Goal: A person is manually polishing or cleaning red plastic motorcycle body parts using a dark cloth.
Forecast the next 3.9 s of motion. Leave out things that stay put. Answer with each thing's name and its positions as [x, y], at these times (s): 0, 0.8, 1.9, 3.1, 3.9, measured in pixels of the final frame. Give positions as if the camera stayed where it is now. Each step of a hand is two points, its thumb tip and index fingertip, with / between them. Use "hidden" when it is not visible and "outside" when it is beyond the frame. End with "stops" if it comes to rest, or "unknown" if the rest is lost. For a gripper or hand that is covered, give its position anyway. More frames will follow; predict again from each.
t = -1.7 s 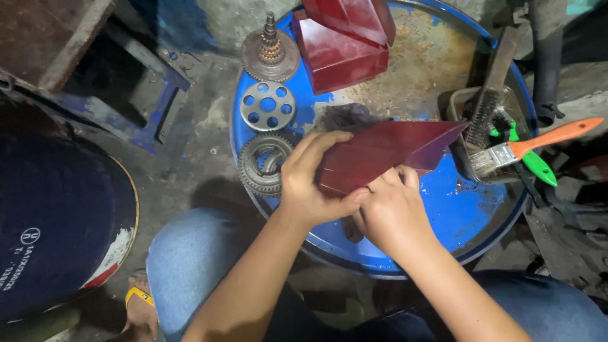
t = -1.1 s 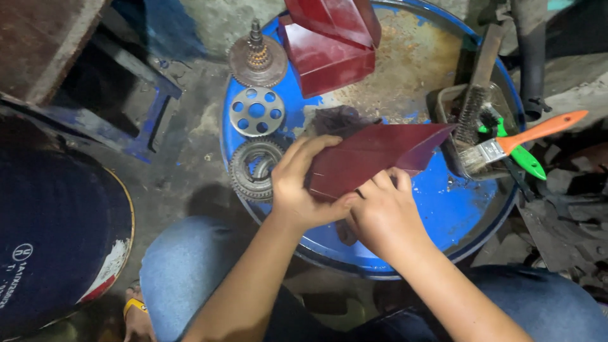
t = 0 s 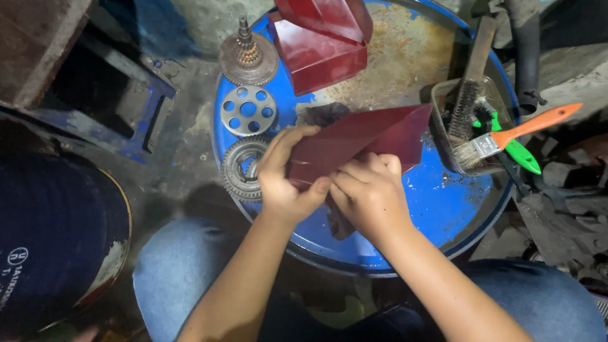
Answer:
dark purple-grey cloth: [341, 219] [339, 221] [340, 220] [346, 208] [365, 207]
left hand: [333, 177]/[312, 130] [336, 174]/[313, 129] [328, 168]/[309, 128] [332, 168]/[313, 127] [329, 163]/[313, 123]
right hand: [329, 172]/[331, 184] [334, 178]/[333, 183] [335, 194]/[330, 188] [351, 176]/[349, 173] [367, 205]/[370, 195]

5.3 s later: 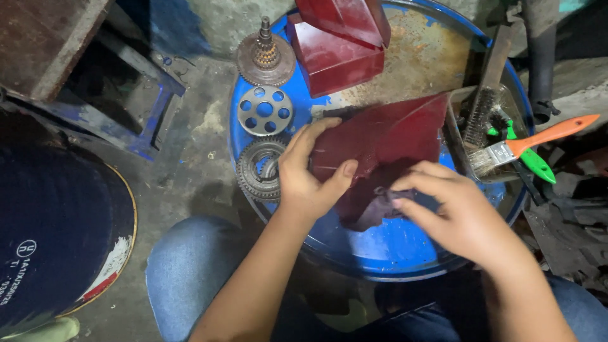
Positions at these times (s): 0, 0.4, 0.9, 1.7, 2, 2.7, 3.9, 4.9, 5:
red plastic motorcycle cover: [378, 155] [375, 151] [386, 151] [387, 151] [392, 154] [362, 131] [380, 151] stops
dark purple-grey cloth: [388, 201] [386, 198] [366, 215] [360, 218] [357, 223] [439, 173] [396, 175] [399, 181] [399, 179]
left hand: [354, 160]/[336, 124] [351, 153]/[330, 119] [377, 178]/[349, 128] [376, 176]/[349, 127] [375, 180]/[349, 128] [287, 131]/[294, 102] [347, 177]/[334, 126] [355, 172]/[339, 130] [354, 171]/[338, 128]
right hand: [393, 203]/[393, 197] [385, 193]/[382, 180] [375, 186]/[382, 187] [364, 192]/[370, 197] [361, 191]/[366, 198] [484, 166]/[487, 157] [374, 227]/[359, 196] [372, 226]/[352, 210] [377, 231]/[346, 202]

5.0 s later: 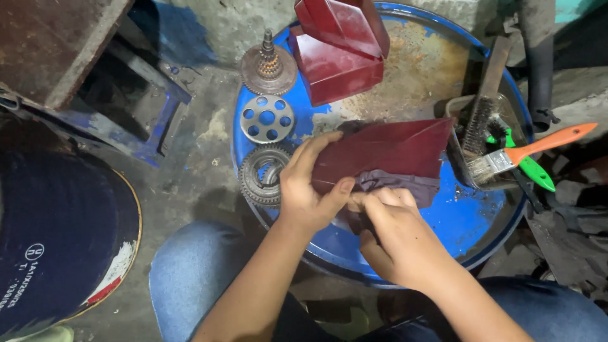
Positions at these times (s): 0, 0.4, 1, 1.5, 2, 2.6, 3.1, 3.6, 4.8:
dark purple-grey cloth: [397, 186] [401, 190] [412, 183] [405, 181] [402, 181] [405, 184] [407, 181] [407, 181] [413, 181]
left hand: [352, 178]/[336, 136] [349, 178]/[337, 138] [352, 178]/[340, 140] [350, 175]/[335, 139] [352, 180]/[336, 142] [356, 184]/[339, 142] [360, 188]/[340, 144] [365, 184]/[338, 142] [371, 190]/[342, 145]
right hand: [375, 238]/[345, 209] [377, 236]/[348, 202] [378, 224]/[358, 174] [378, 231]/[349, 182] [379, 229]/[347, 188] [381, 230]/[348, 189] [385, 228]/[352, 188] [383, 216]/[354, 190] [378, 215]/[360, 189]

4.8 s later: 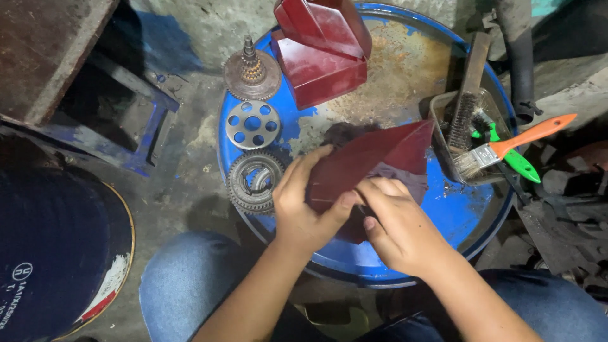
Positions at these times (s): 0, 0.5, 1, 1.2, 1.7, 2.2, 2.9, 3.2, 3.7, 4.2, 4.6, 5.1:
dark purple-grey cloth: [399, 181] [401, 181] [398, 178] [401, 178] [398, 178] [398, 178] [398, 179] [398, 179] [401, 181] [398, 180] [392, 173] [403, 163]
right hand: [366, 217]/[348, 192] [367, 217]/[350, 195] [363, 218]/[345, 186] [358, 222]/[346, 192] [363, 220]/[349, 191] [365, 222]/[350, 188] [362, 221]/[347, 192] [366, 220]/[351, 193] [363, 218]/[350, 195] [362, 216]/[347, 191] [379, 206]/[369, 174] [366, 216]/[358, 167]

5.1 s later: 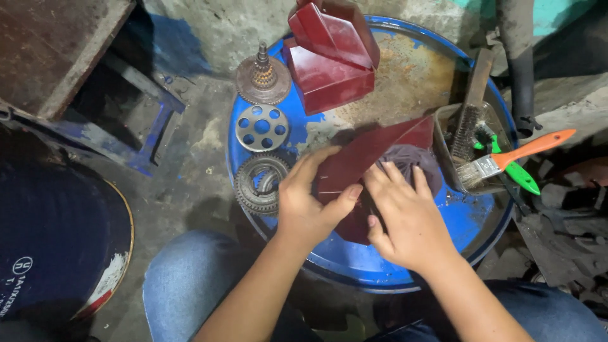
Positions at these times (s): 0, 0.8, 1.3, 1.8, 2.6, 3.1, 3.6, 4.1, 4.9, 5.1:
red plastic motorcycle cover: [371, 174] [346, 194] [348, 193] [349, 193] [348, 194] [342, 187] [350, 186] stops
dark purple-grey cloth: [409, 169] [396, 177] [400, 175] [408, 169] [406, 172] [391, 185] [402, 167] [405, 165] stops
left hand: [362, 185]/[336, 149] [341, 182]/[321, 153] [344, 182]/[323, 154] [344, 187]/[327, 152] [339, 192]/[325, 153] [329, 181]/[317, 147] [333, 179]/[323, 146] [335, 182]/[325, 147] [342, 190]/[333, 150] [340, 189]/[329, 149]
right hand: [371, 220]/[364, 172] [375, 229]/[362, 180] [385, 216]/[385, 160] [390, 211]/[391, 158] [384, 223]/[380, 173] [385, 232]/[366, 187] [381, 226]/[369, 182] [383, 219]/[370, 175] [379, 217]/[371, 174] [369, 228]/[366, 180]

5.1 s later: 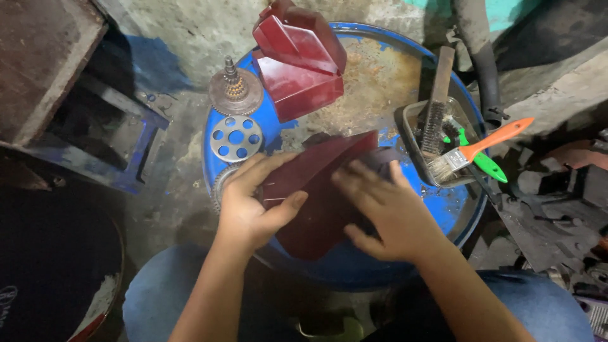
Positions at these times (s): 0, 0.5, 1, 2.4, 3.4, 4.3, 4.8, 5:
dark purple-grey cloth: [376, 166] [374, 166] [382, 163] [378, 167] [389, 157] [380, 165] [374, 179] [383, 171]
right hand: [343, 230]/[337, 183] [345, 233]/[333, 189] [349, 218]/[338, 177] [343, 233]/[334, 191] [350, 226]/[343, 169] [341, 228]/[337, 180] [341, 225]/[340, 178] [346, 218]/[349, 164]

